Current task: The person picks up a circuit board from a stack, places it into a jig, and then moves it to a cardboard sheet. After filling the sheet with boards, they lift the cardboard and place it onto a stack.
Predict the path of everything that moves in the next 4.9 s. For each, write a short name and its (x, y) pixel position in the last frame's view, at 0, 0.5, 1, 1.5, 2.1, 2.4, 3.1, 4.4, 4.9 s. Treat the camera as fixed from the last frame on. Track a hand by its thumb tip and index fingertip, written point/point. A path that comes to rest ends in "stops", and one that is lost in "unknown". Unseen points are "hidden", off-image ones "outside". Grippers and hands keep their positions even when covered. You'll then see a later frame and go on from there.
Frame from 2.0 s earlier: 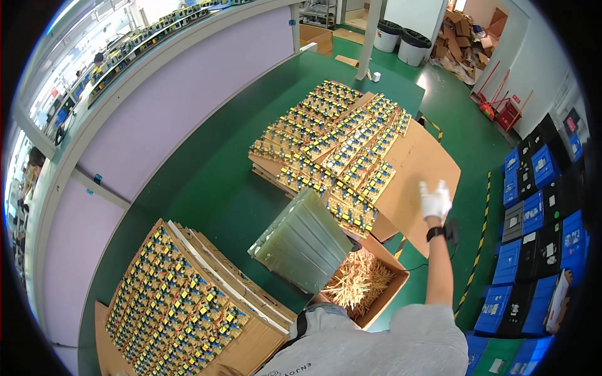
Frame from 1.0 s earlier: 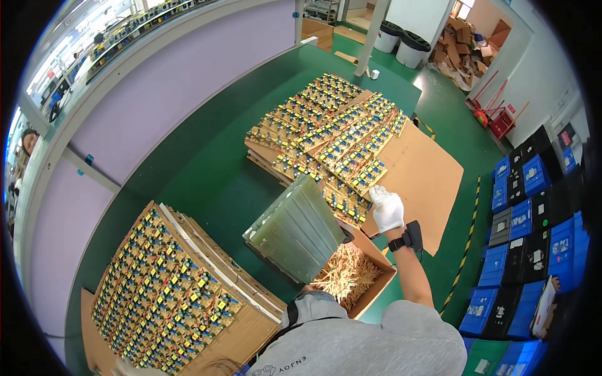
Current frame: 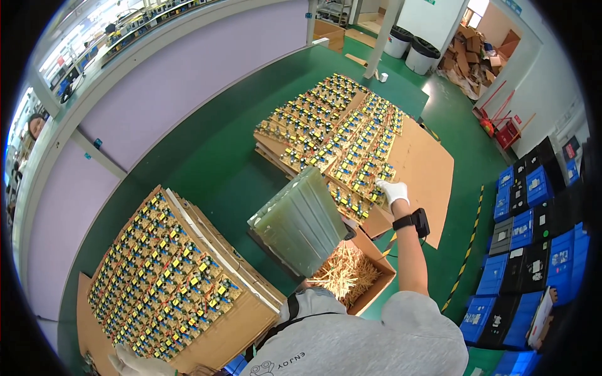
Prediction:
yellow circuit board strip: (381, 183) (386, 189) (301, 290) (296, 250) (323, 222) (324, 217) (332, 223) outside outside
small yellow circuit board: hidden hidden hidden hidden hidden hidden hidden outside (177, 373)
left hand: (119, 351)/(111, 353) (126, 345)/(113, 337) (299, 305)/(284, 276) (279, 277)/(277, 262) (284, 285)/(257, 264) (275, 282)/(251, 263) (277, 299)/(252, 275) outside outside
right hand: (379, 181)/(378, 182) (391, 192)/(387, 183) (316, 288)/(297, 274) (330, 247)/(316, 235) (316, 228)/(323, 225) (318, 219)/(327, 217) (332, 214)/(334, 211) outside/(174, 373) outside/(171, 362)

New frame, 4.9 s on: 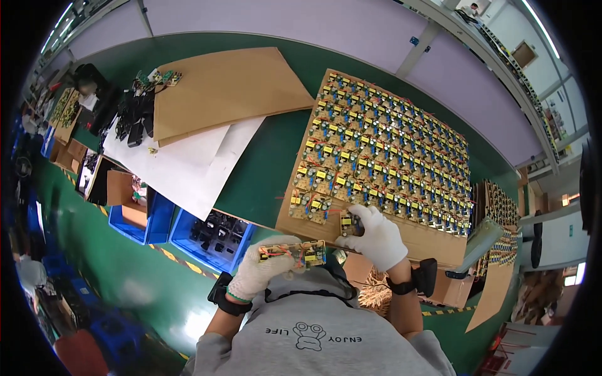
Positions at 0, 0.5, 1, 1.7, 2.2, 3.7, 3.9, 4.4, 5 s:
yellow circuit board strip: (292, 255) (287, 255) (311, 255) (315, 258) (319, 252) (341, 266) (348, 274) (334, 270) (327, 274)
small yellow circuit board: (349, 224) (339, 213) stops
small yellow circuit board: hidden hidden hidden (368, 230) (351, 218) stops
small yellow circuit board: hidden hidden hidden hidden hidden (375, 244) (376, 243) (380, 248) (369, 232)
left hand: (292, 259)/(294, 241) (283, 262)/(289, 241) (308, 261)/(315, 246) (309, 253)/(316, 248) (312, 246)/(318, 242) (343, 243)/(350, 260) (356, 248)/(364, 261) (338, 244)/(348, 253) (330, 246)/(340, 257)
right hand: (339, 242)/(352, 210) (332, 231)/(349, 203) (343, 238)/(331, 247) (355, 239)/(381, 209) (345, 236)/(361, 210) (381, 223)/(388, 215) (398, 231)/(409, 217) (373, 259)/(383, 237) (357, 247)/(381, 224)

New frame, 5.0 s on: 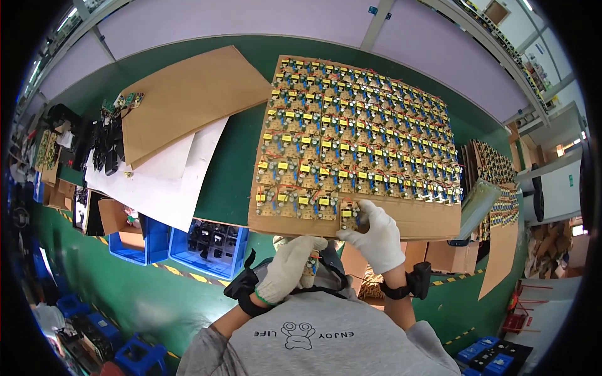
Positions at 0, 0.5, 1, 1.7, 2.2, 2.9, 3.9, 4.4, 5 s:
yellow circuit board strip: (310, 267) (327, 260) (347, 244) (371, 223) (365, 218) (370, 211) (363, 210) stops
yellow circuit board strip: hidden hidden hidden hidden hidden hidden (487, 222) (460, 228) (484, 213)
left hand: (307, 238)/(323, 248) (317, 235)/(335, 239) (324, 211)/(333, 221) (300, 217)/(313, 198) (279, 220)/(288, 204) (328, 223)/(334, 189) (439, 198)/(443, 176) (451, 208)/(467, 189) (479, 225)/(487, 206)
right hand: (340, 233)/(363, 206) (343, 249)/(365, 212) (323, 267)/(335, 236) (351, 242)/(371, 210) (354, 239)/(369, 207) (362, 220)/(372, 196) (492, 214)/(490, 216) (458, 235)/(459, 231) (482, 222)/(495, 209)

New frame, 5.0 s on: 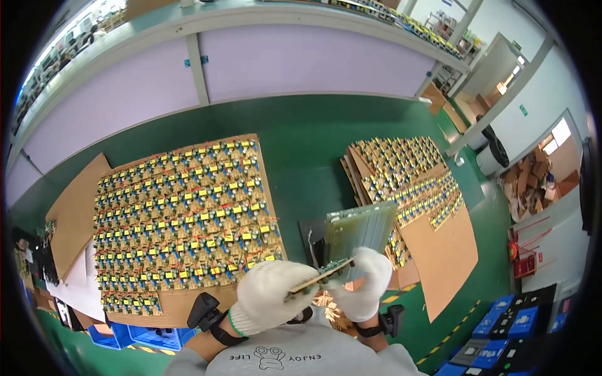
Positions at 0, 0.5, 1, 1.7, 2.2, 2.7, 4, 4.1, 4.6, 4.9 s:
yellow circuit board strip: (322, 276) (389, 248) (377, 247) (378, 242) (378, 261) (308, 291) (166, 343) (166, 345) (183, 327) (190, 330)
small yellow circuit board: hidden hidden hidden hidden hidden hidden (181, 303) (176, 303) (166, 304) (166, 304)
left hand: (311, 298)/(314, 271) (295, 276)/(284, 244) (305, 284)/(298, 259) (305, 286)/(305, 264) (319, 296)/(315, 266) (297, 301)/(293, 277) (155, 343)/(158, 332) (156, 344)/(160, 332) (162, 323)/(177, 316) (158, 318)/(179, 317)
right hand: (336, 282)/(349, 261) (386, 239)/(394, 235) (367, 246)/(379, 247) (378, 234)/(383, 234) (370, 259)/(373, 253) (356, 265)/(346, 255) (196, 316)/(190, 290) (191, 314)/(186, 290) (194, 310)/(198, 319) (201, 309)/(209, 317)

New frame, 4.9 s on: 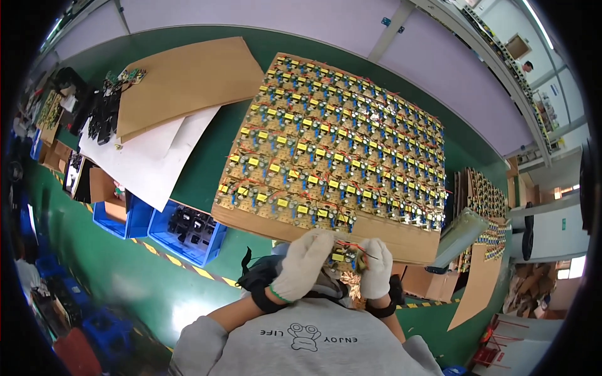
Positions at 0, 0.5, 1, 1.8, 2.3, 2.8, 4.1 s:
yellow circuit board strip: (345, 257) (332, 266) (360, 255) (343, 268) (364, 267) (407, 235) hidden
small yellow circuit board: hidden hidden hidden (386, 244) (377, 228) stops
left hand: (327, 234)/(340, 239) (322, 246)/(332, 248) (346, 236)/(355, 244) (343, 238)/(349, 253) (362, 255)/(363, 245) (370, 262)/(381, 230) (347, 223)/(347, 196)
right hand: (367, 238)/(363, 248) (357, 248)/(375, 218) (365, 251)/(367, 247) (368, 255)/(391, 227) (364, 269)/(390, 233) (387, 249)/(404, 228) (449, 233)/(455, 233)

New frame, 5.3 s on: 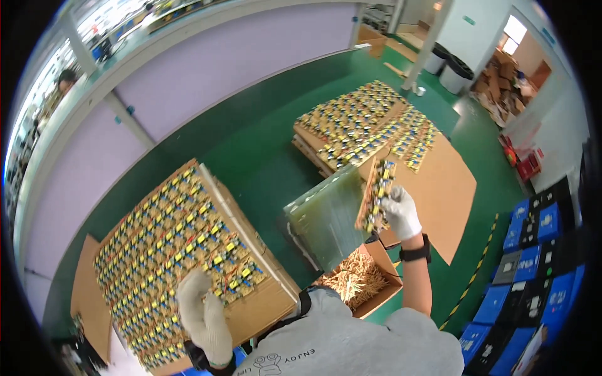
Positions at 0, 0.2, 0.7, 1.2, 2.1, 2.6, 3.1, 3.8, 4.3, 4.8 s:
long yellow circuit board strip: (377, 195) (351, 216) (355, 223) (358, 213) (356, 220) (316, 255) (308, 276) (361, 220) (359, 219) (360, 213)
left hand: (217, 300)/(202, 279) (260, 297)/(256, 269) (255, 299)/(252, 281) (265, 300)/(265, 282) (290, 288)/(293, 272) (296, 282)/(288, 270) (297, 290)/(292, 276) (302, 277)/(268, 245) (305, 279)/(279, 250) (310, 283)/(292, 256)
right hand: (381, 202)/(391, 194) (359, 223)/(371, 214) (361, 238)/(365, 226) (359, 215)/(361, 216) (364, 215)/(359, 215) (345, 239)/(309, 247) (309, 268)/(323, 260) (358, 217)/(363, 222) (354, 215)/(358, 217) (360, 207)/(364, 215)

